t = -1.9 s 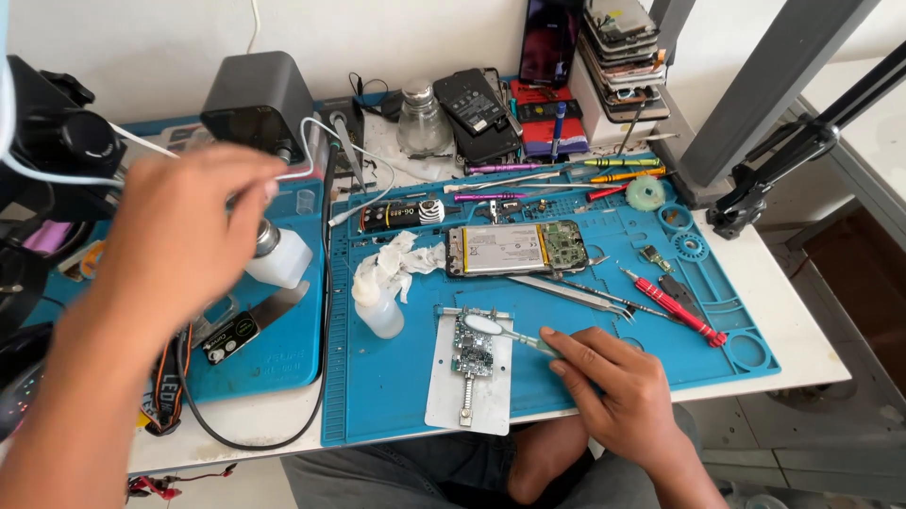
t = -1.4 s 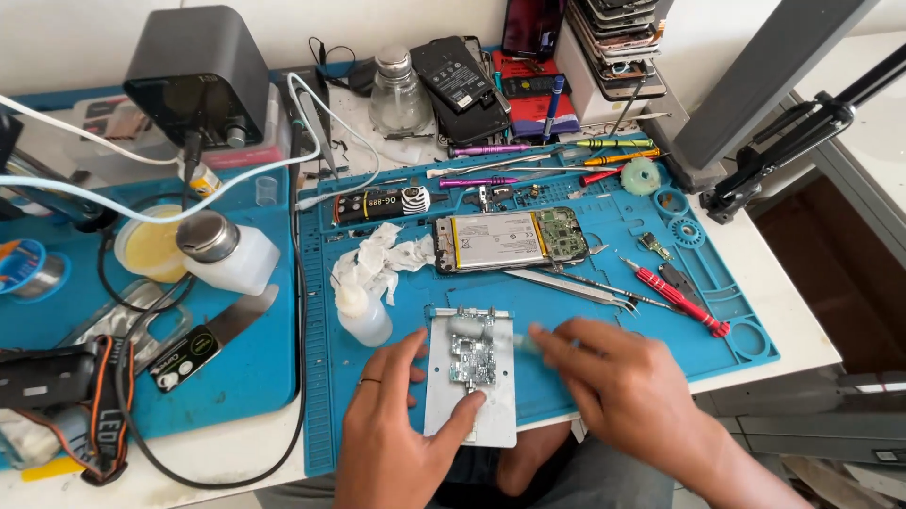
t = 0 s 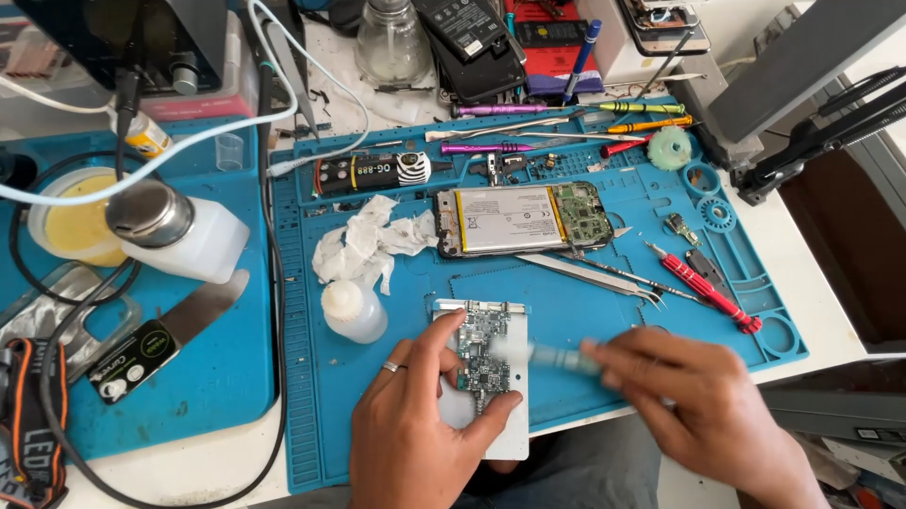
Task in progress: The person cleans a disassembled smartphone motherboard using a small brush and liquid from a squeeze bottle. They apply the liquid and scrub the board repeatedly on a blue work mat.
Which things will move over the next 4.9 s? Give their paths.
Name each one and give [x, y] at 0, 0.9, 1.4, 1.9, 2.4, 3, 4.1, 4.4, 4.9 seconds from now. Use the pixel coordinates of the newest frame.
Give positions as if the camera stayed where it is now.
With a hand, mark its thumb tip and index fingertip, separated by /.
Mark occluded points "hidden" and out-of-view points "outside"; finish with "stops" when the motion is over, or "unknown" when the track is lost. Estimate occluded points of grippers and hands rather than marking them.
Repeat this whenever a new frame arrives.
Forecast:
toothbrush with pale teal handle: [552, 356] [553, 355] [552, 347] [546, 386] [544, 328] [538, 320] [544, 348] [534, 376] [547, 324]
right hand: [611, 394]/[574, 369] [616, 370]/[578, 347] [613, 382]/[571, 362] [611, 380]/[582, 366] [600, 375]/[566, 361] [589, 370]/[561, 359] [585, 375]/[546, 357] [589, 368]/[551, 344] [593, 365]/[558, 342]

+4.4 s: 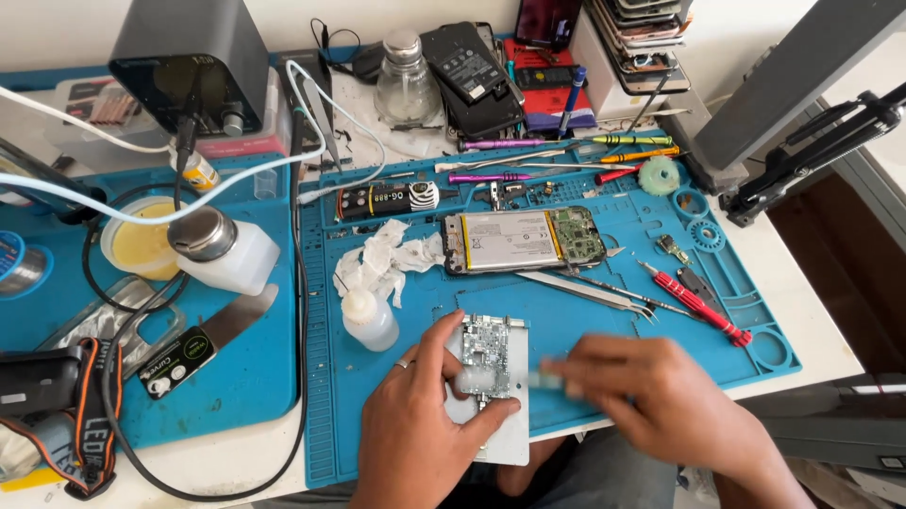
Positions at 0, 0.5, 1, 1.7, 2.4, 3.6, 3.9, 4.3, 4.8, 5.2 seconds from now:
toothbrush with pale teal handle: [527, 380] [538, 332] [530, 395] [535, 369] [532, 333] [518, 395] [519, 396] [531, 352] [529, 391] [535, 340]
right hand: [578, 372]/[542, 351] [581, 369]/[550, 349] [576, 381]/[540, 366] [578, 369]/[546, 348] [575, 368]/[543, 347] [571, 398]/[530, 384] [576, 382]/[539, 364] [583, 375]/[544, 357] [570, 388]/[532, 371] [578, 371]/[540, 354]

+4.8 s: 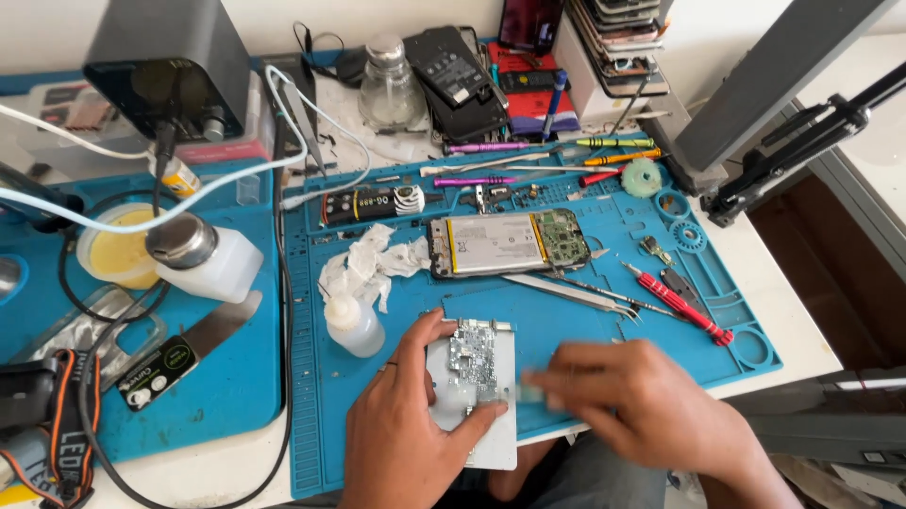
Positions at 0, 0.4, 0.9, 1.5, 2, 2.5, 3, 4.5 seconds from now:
toothbrush with pale teal handle: [517, 393] [523, 342] [514, 389] [529, 343] [524, 399] [547, 355] [534, 388] [520, 391]
right hand: [558, 389]/[520, 372] [565, 372]/[527, 356] [561, 378]/[526, 361] [573, 377]/[539, 361] [582, 388]/[552, 372] [598, 391]/[566, 364] [592, 399]/[557, 375] [572, 402]/[537, 372]

